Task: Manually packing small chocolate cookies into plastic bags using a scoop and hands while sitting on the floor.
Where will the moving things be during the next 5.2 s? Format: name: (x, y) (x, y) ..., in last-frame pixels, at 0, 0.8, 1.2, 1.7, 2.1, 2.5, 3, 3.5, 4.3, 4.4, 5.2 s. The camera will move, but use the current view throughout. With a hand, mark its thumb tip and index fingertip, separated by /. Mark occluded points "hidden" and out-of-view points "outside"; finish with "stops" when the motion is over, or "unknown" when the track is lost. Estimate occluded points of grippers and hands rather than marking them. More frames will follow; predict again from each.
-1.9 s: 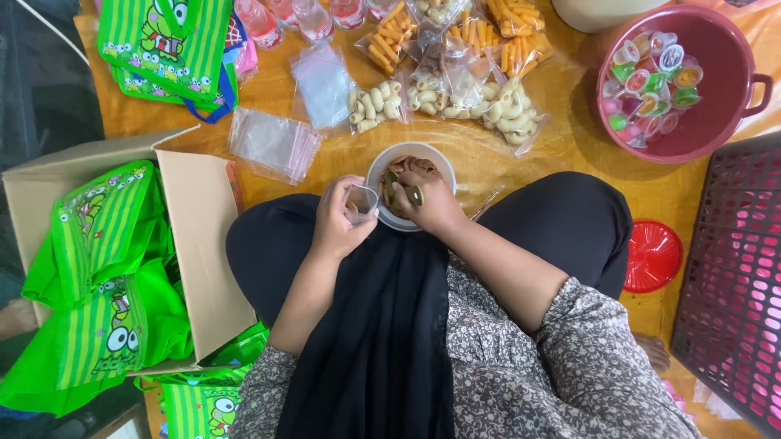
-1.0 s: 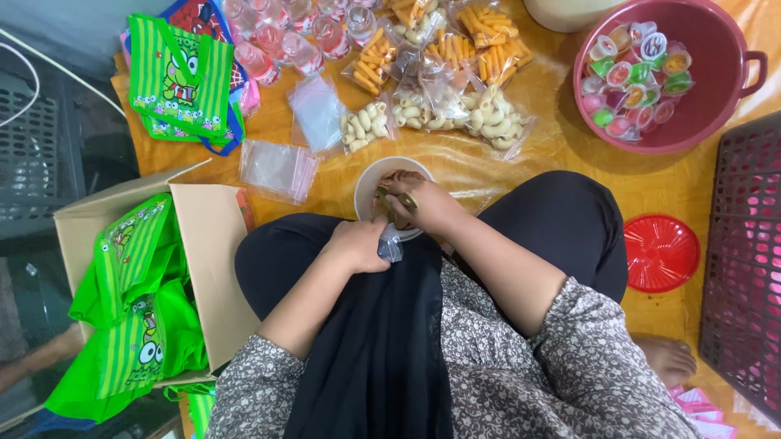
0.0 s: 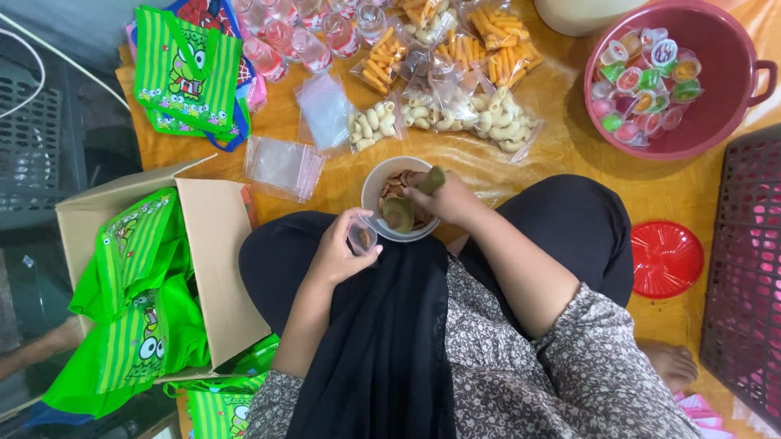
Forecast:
olive green plastic scoop: (411, 201) (385, 207) (381, 212) (399, 205) (411, 198) (395, 207) (385, 218) (408, 211) (424, 197) (423, 197) (411, 200)
small clear zip bag: (361, 235) (350, 215) (351, 213) (355, 217) (359, 217) (350, 217) (341, 226) (385, 243) (342, 232) (337, 237) (364, 243)
left hand: (379, 251)/(367, 216) (374, 222)/(345, 199) (373, 221)/(348, 201) (376, 227)/(355, 203) (376, 229)/(353, 200) (368, 223)/(349, 197) (346, 232)/(348, 197) (393, 263)/(391, 238) (322, 226)/(348, 196) (303, 228)/(334, 193) (369, 251)/(379, 218)
right hand: (407, 190)/(411, 193) (402, 206)/(401, 205) (393, 208)/(397, 208) (405, 194)/(409, 192) (430, 191)/(425, 186) (417, 209)/(409, 203) (388, 218)/(392, 215) (408, 203)/(407, 198) (419, 182)/(416, 182) (422, 179)/(419, 179) (426, 190)/(423, 182)

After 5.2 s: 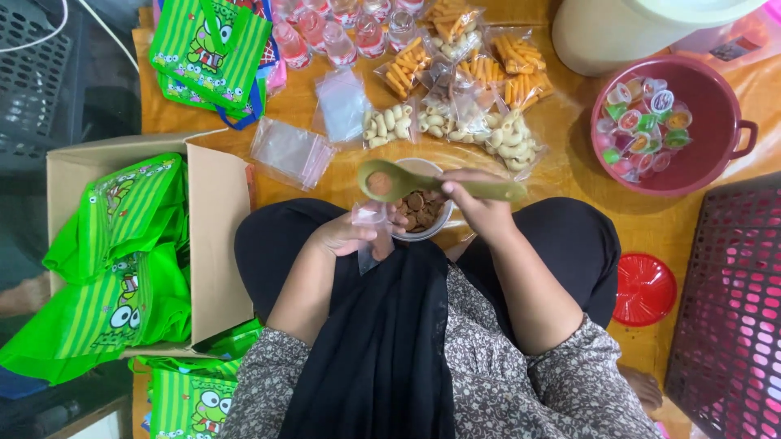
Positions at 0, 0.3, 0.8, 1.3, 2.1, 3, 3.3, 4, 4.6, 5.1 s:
small clear zip bag: (371, 232) (369, 234) (374, 228) (397, 203) (396, 204) (392, 199) (393, 199) (395, 205) (389, 206) (397, 132)
left hand: (375, 239)/(389, 210) (365, 243)/(386, 211) (369, 225)/(386, 198) (417, 238)/(405, 204) (378, 197)/(381, 192) (376, 193)/(379, 188) (378, 193)/(380, 189) (398, 203)/(400, 201) (377, 197)/(380, 198) (390, 111)/(386, 105)
right hand: (440, 187)/(438, 179) (434, 196)/(429, 188) (440, 174)/(470, 138) (412, 203)/(415, 197) (416, 198)/(418, 191) (412, 205)/(415, 201) (414, 205)/(416, 200) (409, 206)/(410, 204) (421, 201)/(429, 203) (501, 151)/(494, 158)

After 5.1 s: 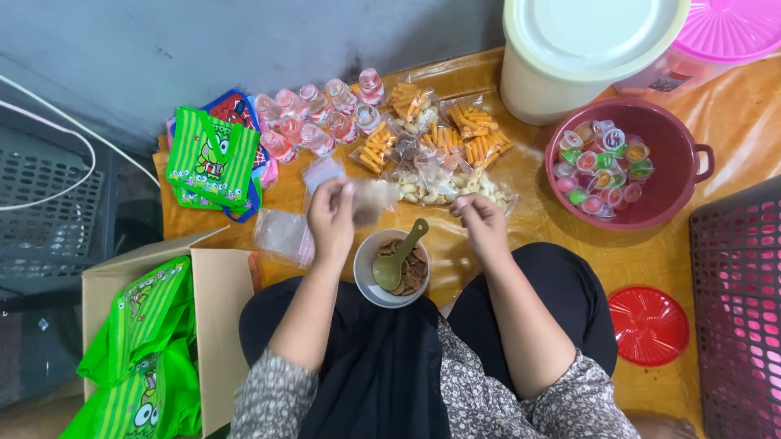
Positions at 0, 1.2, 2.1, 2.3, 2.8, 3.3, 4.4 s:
olive green plastic scoop: (399, 256) (399, 256) (399, 256) (399, 256) (399, 256) (399, 256) (378, 281)
small clear zip bag: (371, 199) (419, 143) stops
small clear zip bag: hidden (332, 200) (385, 275) (384, 286) (379, 317) (339, 278) (354, 280)
left hand: (353, 187)/(349, 182) (316, 206)/(317, 203) (381, 279)/(373, 269) (383, 290)/(385, 274) (393, 342)/(390, 293) (360, 282)/(344, 248) (375, 288)/(373, 260)
right hand: (460, 202)/(455, 209) (451, 195)/(452, 185) (400, 273)/(399, 272) (394, 290)/(391, 291) (389, 355)/(374, 338) (431, 234)/(443, 202) (404, 281)/(403, 277)

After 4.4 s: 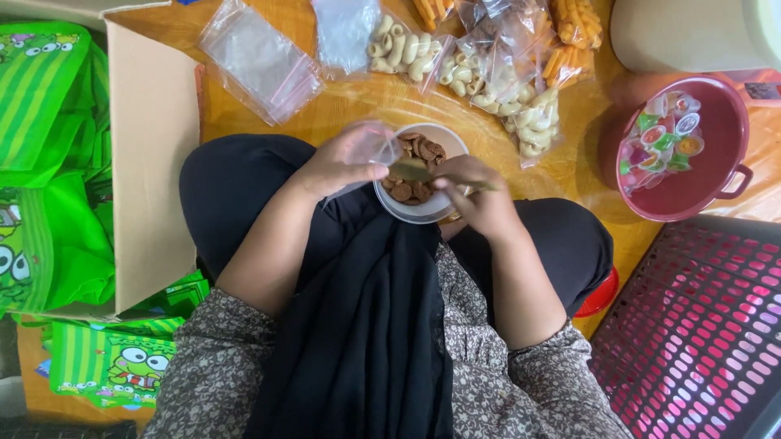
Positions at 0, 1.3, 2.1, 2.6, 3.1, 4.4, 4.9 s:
olive green plastic scoop: (437, 178) (464, 145) (477, 134) (461, 175) (458, 170) (453, 176) (466, 159)
round plastic tub of chocolate cookies: (421, 173) (420, 132) (429, 172) stops
left hand: (394, 176)/(395, 139) (374, 162)/(382, 128) (377, 153)/(386, 132) (376, 152)/(384, 131) (380, 152)/(382, 128) (388, 162)/(376, 115) (399, 171)/(380, 121)
right hand: (437, 181)/(436, 176) (456, 154)/(467, 148) (473, 148)/(482, 144) (461, 181)/(464, 175) (458, 169)/(457, 163) (448, 174)/(451, 169) (485, 138)/(482, 142)

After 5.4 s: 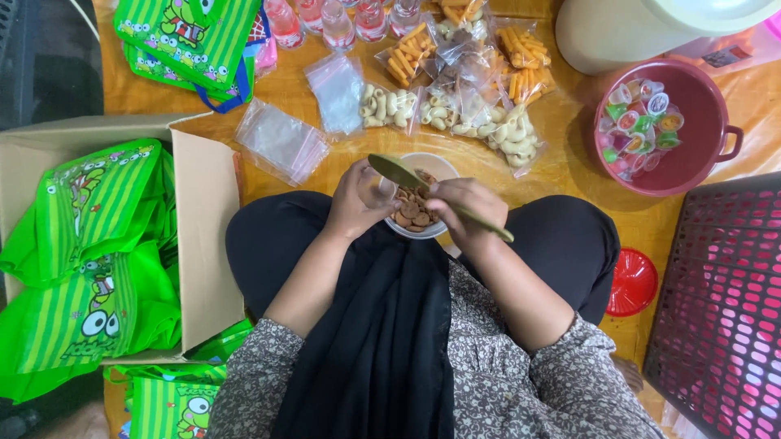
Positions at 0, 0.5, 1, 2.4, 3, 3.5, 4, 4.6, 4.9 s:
olive green plastic scoop: (433, 195) (431, 193) (440, 194) (429, 193) (452, 187) (480, 177) (470, 191) (458, 194) (500, 183)
small clear zip bag: (377, 189) (360, 184) (363, 183) (366, 181) (369, 180) (375, 185) (387, 184) (368, 199) (399, 220)
left hand: (399, 209)/(375, 168) (387, 194)/(360, 161) (389, 197)/(364, 162) (392, 198)/(368, 159) (394, 200)/(372, 159) (399, 209)/(379, 163) (406, 207)/(385, 163) (329, 178)/(358, 162) (348, 183)/(398, 168)
right hand: (426, 201)/(433, 191) (428, 198)/(430, 193) (441, 190)/(442, 187) (424, 202)/(424, 198) (439, 190)/(443, 190) (497, 146)/(484, 164) (461, 177)/(456, 175) (460, 167)/(480, 151) (444, 187)/(449, 166)

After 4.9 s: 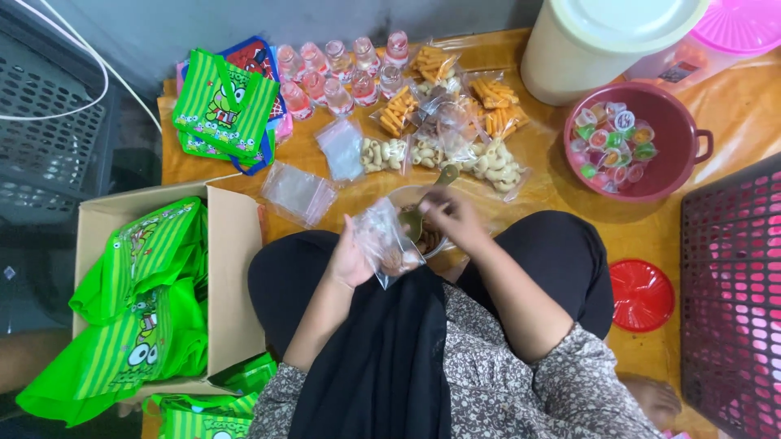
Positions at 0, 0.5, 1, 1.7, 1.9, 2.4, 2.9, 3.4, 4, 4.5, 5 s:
small clear zip bag: (386, 243) (400, 226) (399, 220) (402, 225) (402, 227) (406, 230) (411, 237) (443, 113) stops
small clear zip bag: hidden hidden hidden hidden hidden hidden hidden hidden (334, 148) (331, 148) (389, 195)
left hand: (338, 213)/(382, 199) (419, 249)/(411, 214) (388, 213)/(386, 206) (398, 216)/(399, 212) (401, 217)/(402, 214) (405, 220)/(407, 217) (412, 228)/(413, 223) (429, 140)/(435, 125) (343, 180)/(330, 165) (331, 175)/(331, 174) (354, 194)/(355, 199)
right hand: (418, 208)/(423, 191) (419, 211)/(418, 208) (419, 206)/(419, 203) (411, 221)/(413, 215) (410, 222)/(410, 216) (414, 220)/(418, 220) (433, 223)/(465, 216) (536, 149)/(526, 167) (464, 177)/(463, 175) (465, 177)/(463, 174) (429, 213)/(435, 183)

